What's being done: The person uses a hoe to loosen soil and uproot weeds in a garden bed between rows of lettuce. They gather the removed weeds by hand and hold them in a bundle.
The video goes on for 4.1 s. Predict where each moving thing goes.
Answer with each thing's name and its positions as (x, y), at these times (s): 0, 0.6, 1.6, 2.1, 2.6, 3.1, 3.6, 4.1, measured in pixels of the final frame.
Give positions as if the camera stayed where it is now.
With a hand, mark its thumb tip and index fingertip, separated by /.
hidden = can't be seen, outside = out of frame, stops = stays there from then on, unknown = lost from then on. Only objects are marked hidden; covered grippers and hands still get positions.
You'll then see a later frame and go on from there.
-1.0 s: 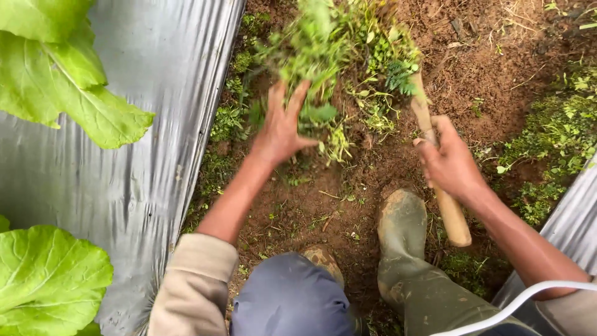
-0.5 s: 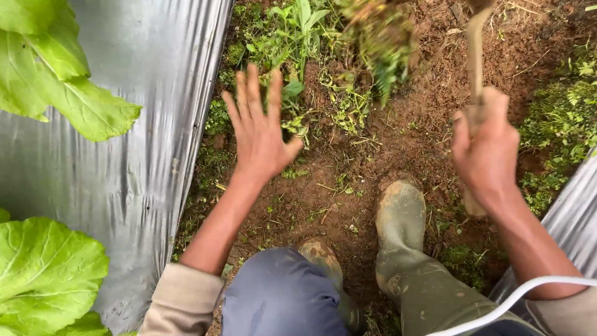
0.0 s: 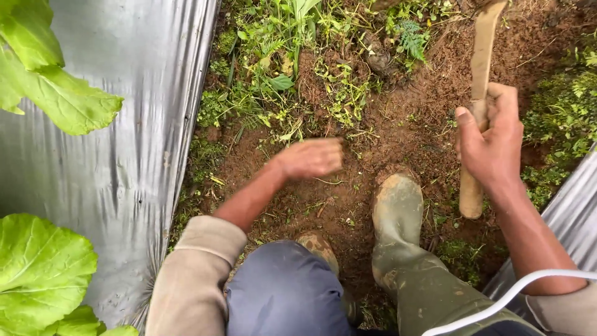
wooden-handled hand hoe: (479, 103) (505, 84) (423, 109) (428, 107) (415, 126) stops
bundle of uprooted green weeds: (312, 61) (312, 61) (322, 49) (326, 51) (350, 48) (345, 49) stops
left hand: (333, 164)/(329, 162) (345, 152)/(350, 151) (319, 83)/(269, 66) (310, 82)/(253, 37) (351, 78)/(297, 41) (362, 164)/(323, 86) (314, 131)/(320, 77) (320, 75)/(277, 24)
right hand: (463, 109)/(476, 100) (490, 82)/(504, 74) (419, 115)/(415, 101) (425, 108)/(420, 94) (409, 125)/(411, 108) (408, 123)/(404, 111) stops

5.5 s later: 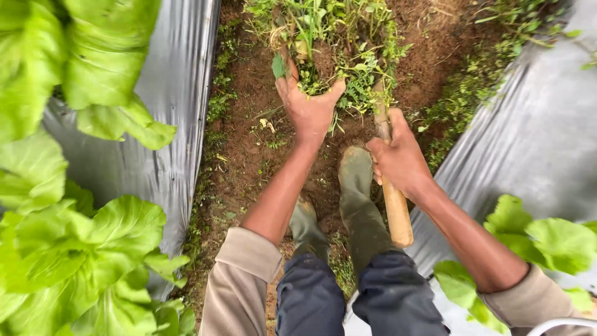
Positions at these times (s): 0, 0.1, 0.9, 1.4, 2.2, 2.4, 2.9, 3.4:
wooden-handled hand hoe: (385, 140) (404, 150) hidden hidden hidden hidden hidden hidden
bundle of uprooted green weeds: (331, 42) (342, 34) hidden hidden hidden hidden hidden hidden
left hand: (342, 79)/(281, 57) (355, 78)/(282, 55) unknown
right hand: (372, 142)/(374, 118) (388, 152)/(394, 136) unknown

